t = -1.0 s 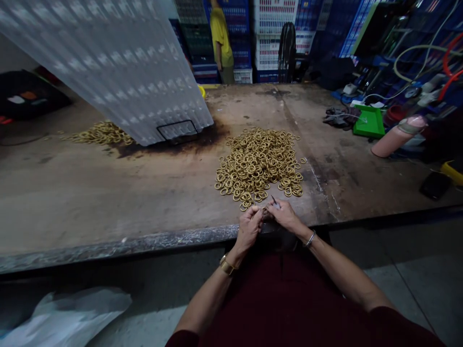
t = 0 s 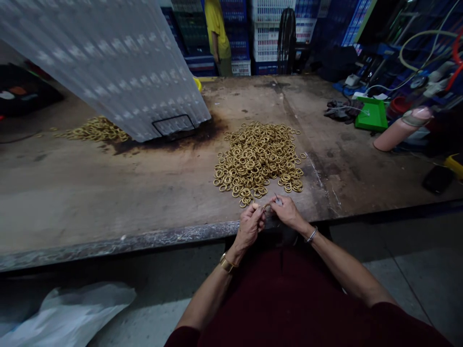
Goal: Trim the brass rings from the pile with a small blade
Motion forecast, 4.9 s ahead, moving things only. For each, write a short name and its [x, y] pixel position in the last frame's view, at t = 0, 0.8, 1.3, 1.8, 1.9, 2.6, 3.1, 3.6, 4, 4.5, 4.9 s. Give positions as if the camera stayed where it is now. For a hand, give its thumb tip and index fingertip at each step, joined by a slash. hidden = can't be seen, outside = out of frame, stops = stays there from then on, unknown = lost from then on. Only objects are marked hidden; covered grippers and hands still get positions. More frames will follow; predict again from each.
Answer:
small blade: [278, 200] [276, 198] [277, 185] [278, 188] [280, 187] [275, 193] [278, 192] [267, 204] [270, 205] [275, 200] [279, 194]
handful of brass rings: hidden [259, 225] [253, 221] [256, 217] [258, 214] hidden hidden hidden [248, 219] [248, 217] [253, 218]
brass ring: hidden hidden hidden [268, 193] [266, 200] [265, 199] [266, 201] [263, 204] hidden hidden hidden
left hand: [264, 207]/[260, 214] [263, 208]/[262, 215] [256, 207]/[258, 212] [261, 201]/[261, 200] [263, 199]/[262, 197] [268, 202]/[267, 204] [266, 202]/[265, 206] [264, 204]/[262, 208] [251, 204]/[252, 207] [252, 208]/[250, 204] [258, 206]/[255, 207]
right hand: [270, 204]/[268, 207] [279, 202]/[275, 198] [283, 190]/[281, 188] [270, 192]/[271, 195] [269, 193]/[270, 195] [266, 196]/[270, 200] [269, 196]/[268, 200] [273, 206]/[270, 204] [269, 208]/[271, 203] [272, 204]/[272, 204] [269, 202]/[272, 202]

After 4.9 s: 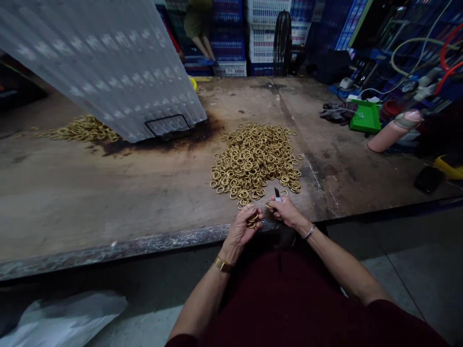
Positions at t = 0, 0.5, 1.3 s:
left hand: [257, 208]/[254, 209] [267, 212]/[265, 211] [262, 209]/[261, 209]

